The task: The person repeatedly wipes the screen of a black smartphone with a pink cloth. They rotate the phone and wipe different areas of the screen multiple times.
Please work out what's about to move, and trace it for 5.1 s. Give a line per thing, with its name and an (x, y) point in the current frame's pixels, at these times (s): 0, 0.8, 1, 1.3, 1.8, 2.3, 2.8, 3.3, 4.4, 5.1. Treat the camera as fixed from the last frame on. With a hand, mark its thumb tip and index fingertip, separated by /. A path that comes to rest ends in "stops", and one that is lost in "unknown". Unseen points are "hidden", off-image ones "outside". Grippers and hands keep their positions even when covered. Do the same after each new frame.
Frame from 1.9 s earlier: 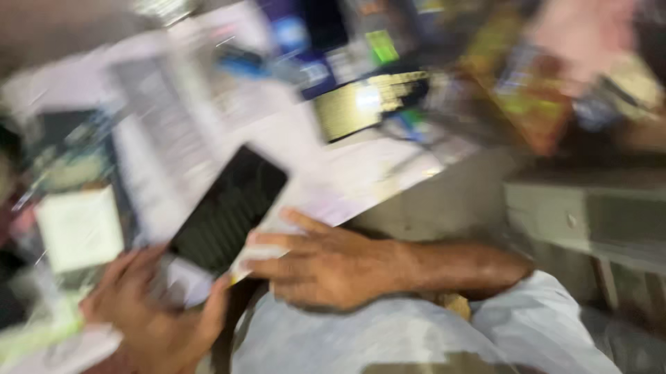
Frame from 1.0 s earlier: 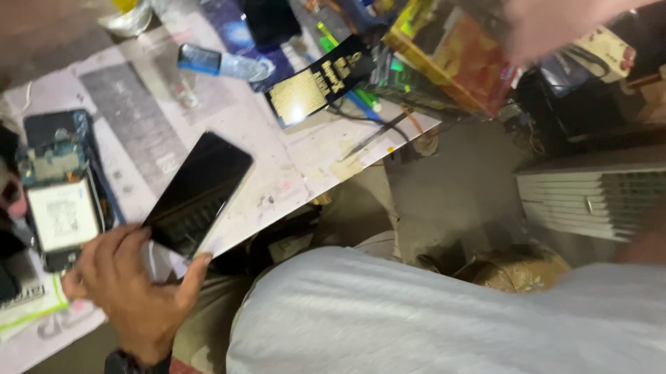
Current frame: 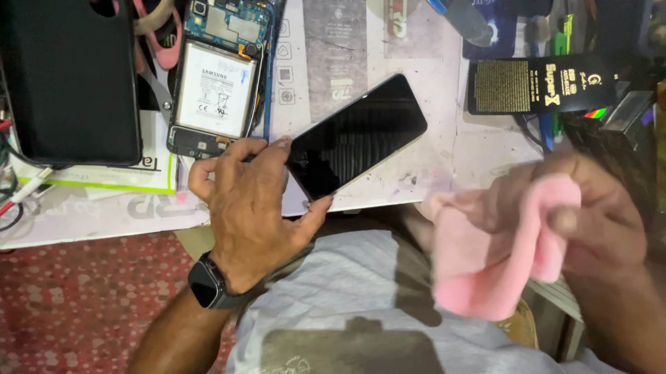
black smartphone: (356, 138) (351, 133) (352, 131) (356, 131) (349, 131) (355, 128) (351, 128) (351, 134) (343, 134) (350, 137)
pink cloth: (499, 249) (409, 186) (388, 176) (360, 188) (395, 157) (353, 182) (381, 160) (376, 160) (350, 187) (348, 199)
left hand: (325, 200)/(287, 140) (320, 191)/(282, 139) (321, 192)/(284, 140) (324, 193)/(286, 135) (325, 193)/(287, 138) (326, 193)/(287, 144) (324, 192)/(284, 136) (324, 196)/(283, 136) (317, 198)/(276, 137) (316, 195)/(274, 142)
right hand: (551, 222)/(522, 218) (420, 196)/(407, 169) (404, 204)/(397, 161) (373, 206)/(373, 169) (369, 173)/(374, 137) (362, 186)/(369, 154) (381, 167)/(383, 144) (368, 163)/(361, 130) (364, 211)/(346, 175) (357, 219)/(343, 184)

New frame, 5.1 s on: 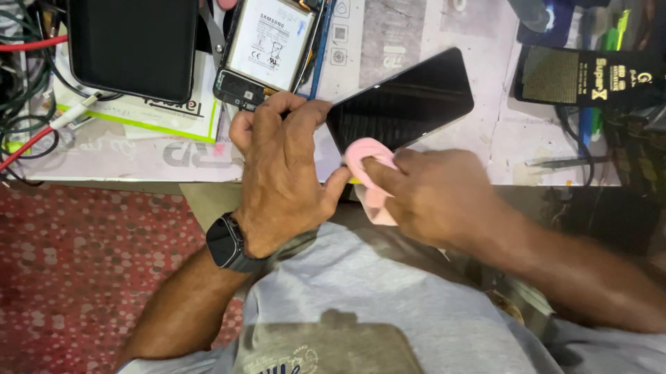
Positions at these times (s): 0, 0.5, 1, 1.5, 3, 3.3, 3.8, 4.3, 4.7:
black smartphone: (400, 108) (403, 103) (402, 103) (397, 101) (396, 96) (394, 96) (403, 101) (419, 112) (420, 115)
pink cloth: (370, 181) (382, 184) (367, 179) (371, 177) (374, 158) (396, 130) (369, 132) (464, 167) (466, 166)
left hand: (350, 168)/(322, 101) (345, 168)/(325, 98) (343, 168)/(323, 98) (346, 170)/(320, 97) (351, 165)/(322, 93) (348, 166)/(323, 97) (355, 163)/(325, 89) (366, 168)/(344, 108) (372, 171)/(339, 120)
right hand: (385, 199)/(374, 162) (393, 215)/(385, 167) (384, 205)/(372, 160) (372, 197)/(365, 150) (393, 172)/(400, 131) (394, 162)/(401, 134) (395, 145)/(392, 105) (485, 153)/(495, 116) (488, 150)/(492, 118)

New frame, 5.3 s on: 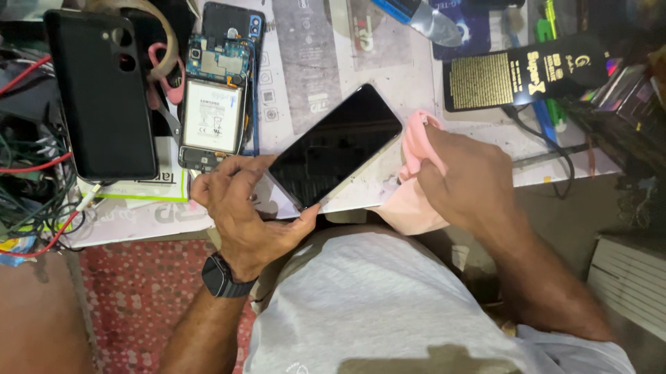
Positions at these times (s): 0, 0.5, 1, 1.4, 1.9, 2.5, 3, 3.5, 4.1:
pink cloth: (413, 177) (414, 177) (413, 177) (410, 174) (399, 189) (399, 181) (396, 180) (394, 178) (394, 184)
right hand: (424, 156)/(417, 144) (422, 157)/(413, 146) (421, 155)/(416, 155) (415, 160)/(408, 119) (381, 137)/(377, 104) (389, 149)/(386, 113) (391, 152)/(385, 115) (399, 164)/(392, 130) (402, 174)/(399, 139)

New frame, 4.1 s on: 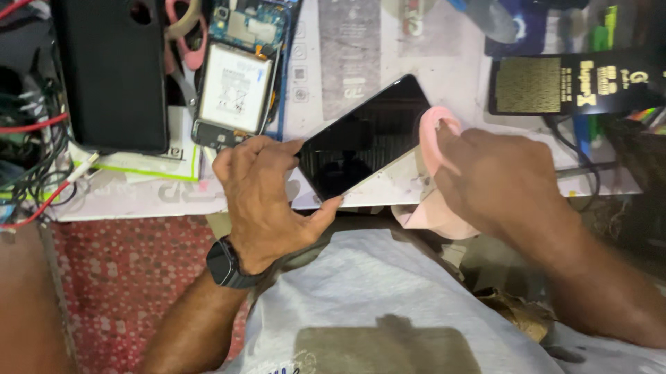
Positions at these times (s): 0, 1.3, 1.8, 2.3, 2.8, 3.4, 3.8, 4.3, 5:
black smartphone: (367, 138) (365, 131) (364, 129) (363, 134) (361, 123) (362, 126) stops
pink cloth: (432, 182) (323, 179) (325, 171) (361, 164) (356, 199) (430, 174) (406, 174) (372, 159) (461, 166)
right hand: (442, 172)/(444, 133) (354, 207)/(341, 169) (355, 207)/(351, 176) (368, 171)/(375, 146) (372, 219)/(352, 183) (425, 157)/(432, 122) (394, 145)/(389, 108) (382, 160)/(372, 114) (491, 118)/(498, 81)

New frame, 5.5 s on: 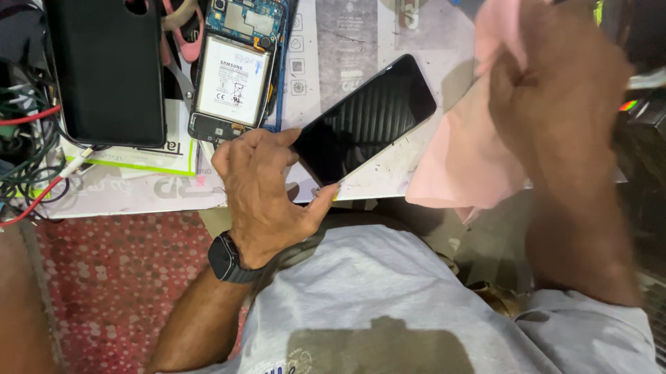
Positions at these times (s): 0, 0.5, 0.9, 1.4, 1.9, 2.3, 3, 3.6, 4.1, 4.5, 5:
black smartphone: (363, 122) (365, 117) (360, 121) (376, 117) (378, 125) (375, 130) (373, 129) (370, 130) (369, 132) (370, 133) (374, 135)
pink cloth: (473, 135) (520, 76) stops
left hand: (331, 187)/(296, 152) (336, 184)/(298, 148) (333, 183)/(296, 151) (342, 186)/(277, 166) (347, 196)/(279, 186) (341, 193)/(286, 188) (333, 197)/(294, 164) (330, 197)/(289, 154) (327, 197)/(282, 145) (322, 197)/(270, 139) (321, 196)/(272, 140)
right hand: (509, 68)/(514, 25) (495, 81)/(510, 40) (407, 105)/(422, 63) (428, 118)/(424, 45) (454, 114)/(417, 61) (461, 103)/(416, 72) (419, 151)/(408, 47) (414, 150)/(406, 63) (415, 153)/(407, 69) (422, 158)/(411, 74) (423, 155)/(417, 74)

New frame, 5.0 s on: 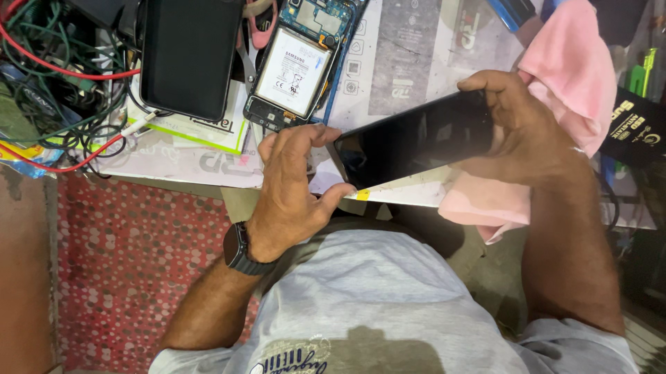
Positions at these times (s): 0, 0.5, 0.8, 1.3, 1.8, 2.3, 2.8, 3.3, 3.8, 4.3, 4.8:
left hand: (351, 190)/(320, 127) (365, 197)/(338, 133) (367, 196)/(341, 133) (364, 197)/(342, 135) (364, 195)/(341, 138) (364, 194)/(341, 137) (364, 195)/(342, 139) (364, 194)/(340, 140) stops
right hand: (454, 167)/(463, 88) (457, 179)/(462, 94) (458, 187)/(462, 93) (458, 186)/(459, 95) (466, 176)/(469, 89) (458, 182)/(463, 97) (480, 148)/(468, 95) (455, 175)/(458, 98) (450, 170)/(453, 97) stops

